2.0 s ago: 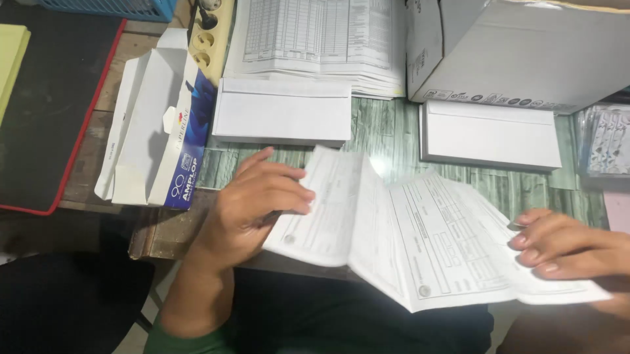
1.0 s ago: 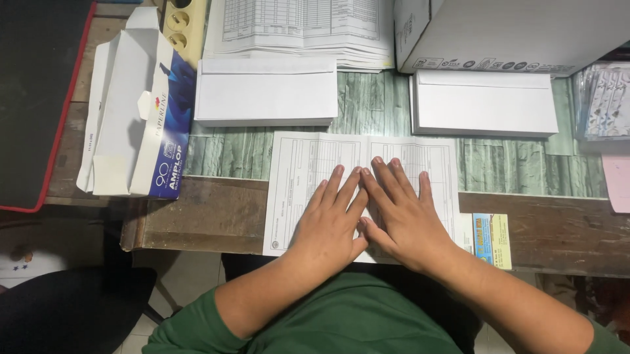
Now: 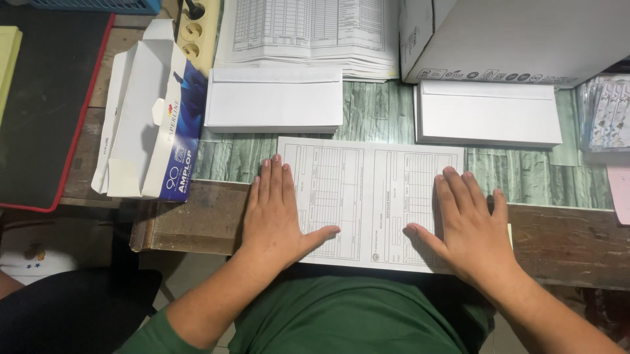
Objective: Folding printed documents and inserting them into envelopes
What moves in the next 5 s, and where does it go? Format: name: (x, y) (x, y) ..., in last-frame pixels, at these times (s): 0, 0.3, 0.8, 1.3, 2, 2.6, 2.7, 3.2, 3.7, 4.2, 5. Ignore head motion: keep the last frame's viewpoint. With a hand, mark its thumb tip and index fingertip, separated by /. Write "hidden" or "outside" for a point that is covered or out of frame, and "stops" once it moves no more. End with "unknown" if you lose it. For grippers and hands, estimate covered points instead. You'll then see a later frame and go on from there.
left hand: (337, 234)/(286, 170) (369, 237)/(365, 158) (336, 219)/(318, 156) (369, 252)/(372, 196) (310, 252)/(265, 175) (379, 217)/(373, 154) (377, 216)/(372, 155) (370, 217)/(362, 155) (306, 190)/(296, 157) (271, 274)/(288, 224) (253, 207)/(252, 204)
right hand: (411, 227)/(441, 179) (372, 213)/(378, 157) (409, 219)/(429, 169) (368, 236)/(385, 181) (443, 240)/(471, 174) (369, 209)/(379, 154) (369, 209)/(380, 155) (376, 212)/(395, 158) (437, 201)/(449, 164) (467, 299)/(450, 244) (480, 235)/(473, 228)

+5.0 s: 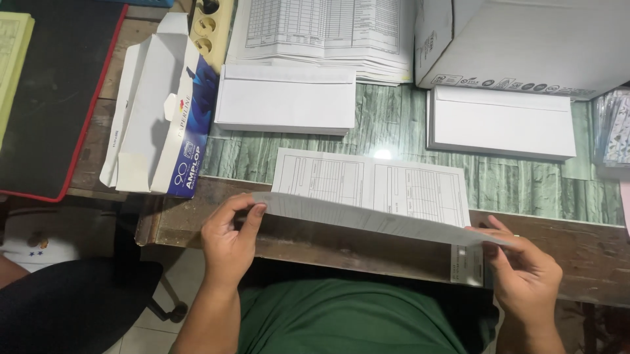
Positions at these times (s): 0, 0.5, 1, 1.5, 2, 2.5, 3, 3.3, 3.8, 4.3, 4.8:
printed sheet with two forms: (368, 208) (373, 199) (406, 184) (367, 215) (370, 208) (371, 207) (369, 206) (376, 212) (379, 214) (376, 220) (405, 242)
left hand: (261, 208)/(260, 205) (289, 216)/(278, 181) (289, 203)/(263, 213) (289, 192)/(271, 156) (385, 273)/(372, 215) (372, 306)/(366, 257) (369, 235)/(370, 193) (375, 247)/(361, 191) (323, 242)/(288, 175) (280, 278)/(296, 249) (268, 203)/(255, 170)
right hand: (489, 247)/(481, 240) (496, 216)/(504, 221) (552, 201)/(558, 210) (465, 198)/(481, 164) (391, 212)/(371, 188) (397, 200)/(370, 181) (386, 220)/(368, 177) (384, 239)/(399, 184) (434, 242)/(454, 183) (472, 299)/(458, 265) (573, 226)/(610, 207)

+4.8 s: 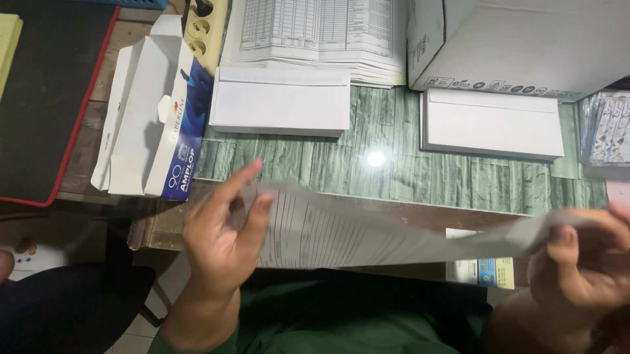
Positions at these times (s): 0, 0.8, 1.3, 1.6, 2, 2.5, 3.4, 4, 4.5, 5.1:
printed sheet with two forms: (404, 244) (379, 207) (379, 213) (378, 213) (376, 221) (417, 111) (326, 20) (317, 11) (328, 7) (328, 7)
left hand: (268, 206)/(255, 173) (378, 251)/(381, 198) (348, 257)/(333, 189) (320, 249)/(290, 183) (285, 230)/(283, 178) (257, 190)/(255, 203) (271, 189)/(272, 169) (273, 189)/(272, 167) (294, 201)/(281, 176) (393, 149)/(393, 127)
right hand: (567, 226)/(602, 207) (379, 247)/(384, 196) (390, 262)/(406, 203) (405, 270)/(425, 213) (403, 289)/(384, 273) (497, 63)/(451, 47) (336, 60)/(332, 61) (338, 67)/(318, 48) (480, 158)/(476, 118) (485, 151)/(486, 147)

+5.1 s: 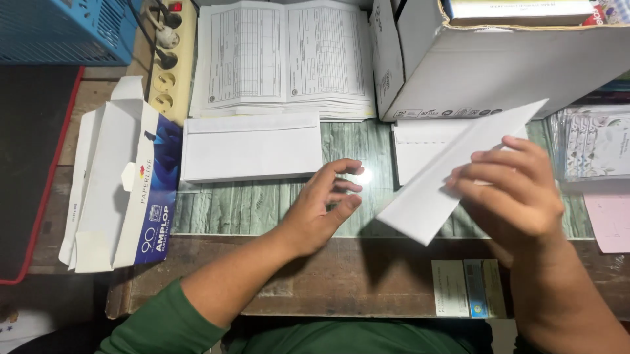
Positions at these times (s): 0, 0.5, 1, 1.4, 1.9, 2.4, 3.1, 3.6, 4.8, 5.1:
white envelope: (458, 175) (368, 198) (390, 188) (382, 185) (385, 194) (399, 188) (485, 184) (390, 202) (431, 108) (362, 94)
creased printed table sheet: hidden hidden hidden hidden hidden hidden (344, 208) (341, 251) (359, 250) (361, 249)
left hand: (357, 199)/(360, 168) (354, 194)/(349, 172) (338, 192)/(339, 180) (356, 196)/(353, 203) (364, 213)/(345, 213) (353, 200)/(332, 208) (331, 180)/(344, 177) (358, 195)/(359, 193) (360, 199)/(367, 239) (356, 202)/(352, 238)
right hand: (450, 191)/(451, 186) (407, 207)/(409, 154) (423, 195)/(458, 132) (411, 202)/(394, 192) (421, 213)/(404, 213) (425, 213)/(427, 209) (501, 168)/(514, 153) (418, 192)/(409, 191) (466, 156)/(423, 124) (438, 92)/(383, 54)

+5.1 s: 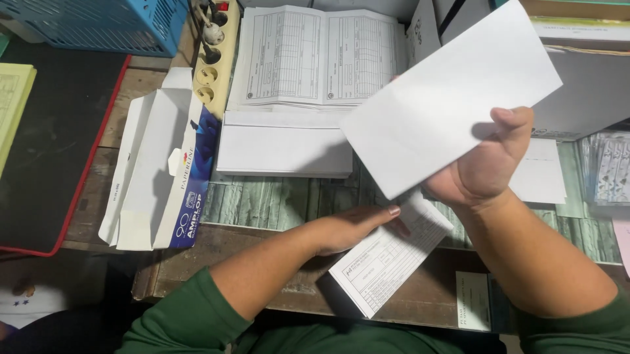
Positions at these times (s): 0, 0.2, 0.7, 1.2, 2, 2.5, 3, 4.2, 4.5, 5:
white envelope: (451, 101) (419, 83) (403, 131) (352, 196) (376, 190) (375, 202) (443, 117) (400, 129) (306, 135) (286, 141)
creased printed table sheet: (391, 256) (391, 257) (384, 263) (380, 296) (396, 271) (423, 249) (389, 261) (389, 261) (387, 262) (381, 272)
left hand: (394, 208)/(378, 245) (397, 211)/(410, 238) (400, 216)/(410, 238) (390, 204)/(397, 223) (337, 206)/(341, 220) (398, 221)/(392, 240) (399, 230)/(410, 240) (403, 235)/(402, 244) stops
right hand: (503, 107)/(449, 66) (455, 95)/(400, 63) (465, 109)/(423, 81) (420, 144)/(313, 133) (435, 158)/(349, 125) (423, 156)/(344, 107) (476, 133)/(507, 31) (377, 184)/(373, 91) (319, 191)/(308, 86) (262, 185)/(255, 104)

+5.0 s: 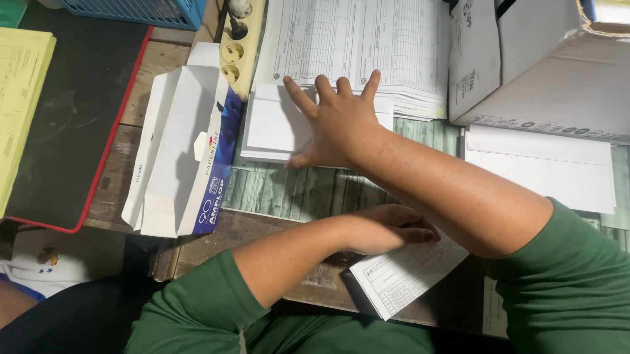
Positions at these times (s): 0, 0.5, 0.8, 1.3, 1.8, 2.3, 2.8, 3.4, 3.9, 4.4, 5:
creased printed table sheet: (409, 266) (411, 265) (410, 265) (408, 266) (408, 269) (429, 208) (430, 216) (419, 218) (431, 195) (463, 190) (399, 256)
left hand: (434, 234)/(436, 238) (434, 236)/(436, 239) (433, 236)/(435, 240) (432, 235)/(436, 238) (429, 242)/(436, 243) (435, 231)/(401, 146) (457, 267)/(441, 164) (441, 270)/(419, 144) (433, 242)/(413, 137) (435, 222)/(412, 146) (347, 267)/(319, 190)
right hand: (290, 167)/(287, 80) (311, 166)/(282, 82) (314, 170)/(284, 84) (304, 165)/(283, 86) (314, 193)/(285, 95) (567, 174)/(613, 146) (420, 229)/(424, 189) (431, 255)/(411, 200) (444, 200)/(456, 192) (524, 191)/(519, 165) (483, 267)/(491, 216)

